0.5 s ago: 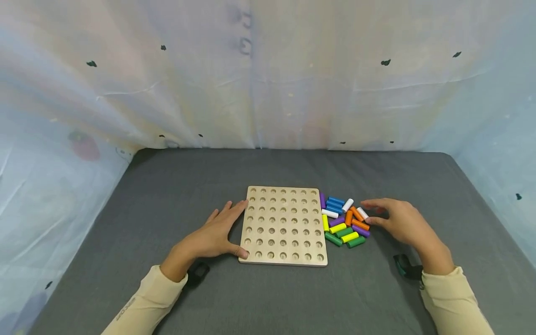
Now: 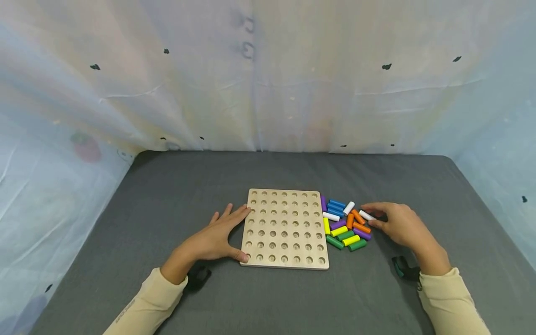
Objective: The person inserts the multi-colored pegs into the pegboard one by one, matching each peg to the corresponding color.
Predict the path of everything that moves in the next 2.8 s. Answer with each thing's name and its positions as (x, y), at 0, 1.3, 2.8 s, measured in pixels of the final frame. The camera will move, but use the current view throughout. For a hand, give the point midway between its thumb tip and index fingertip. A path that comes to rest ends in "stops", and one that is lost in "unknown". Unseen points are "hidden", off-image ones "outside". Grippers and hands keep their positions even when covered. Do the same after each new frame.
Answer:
white peg: (366, 216) (370, 207) (357, 202)
right hand: (361, 217) (363, 209) (353, 202)

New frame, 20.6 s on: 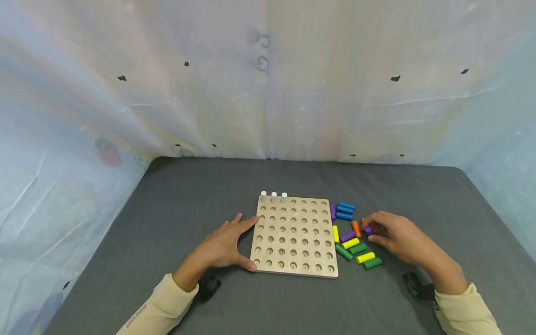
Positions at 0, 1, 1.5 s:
purple peg: (369, 230) (356, 223) (325, 205)
right hand: (364, 237) (352, 228) (320, 207)

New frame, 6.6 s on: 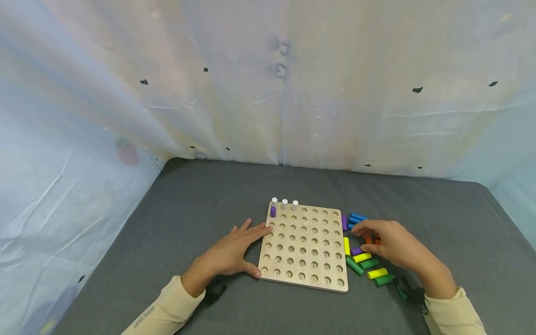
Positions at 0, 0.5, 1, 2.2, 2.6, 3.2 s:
purple peg: (358, 250) (358, 247) (357, 242) (358, 235) (357, 233) (354, 231)
right hand: (354, 243) (353, 243) (350, 243) (351, 236) stops

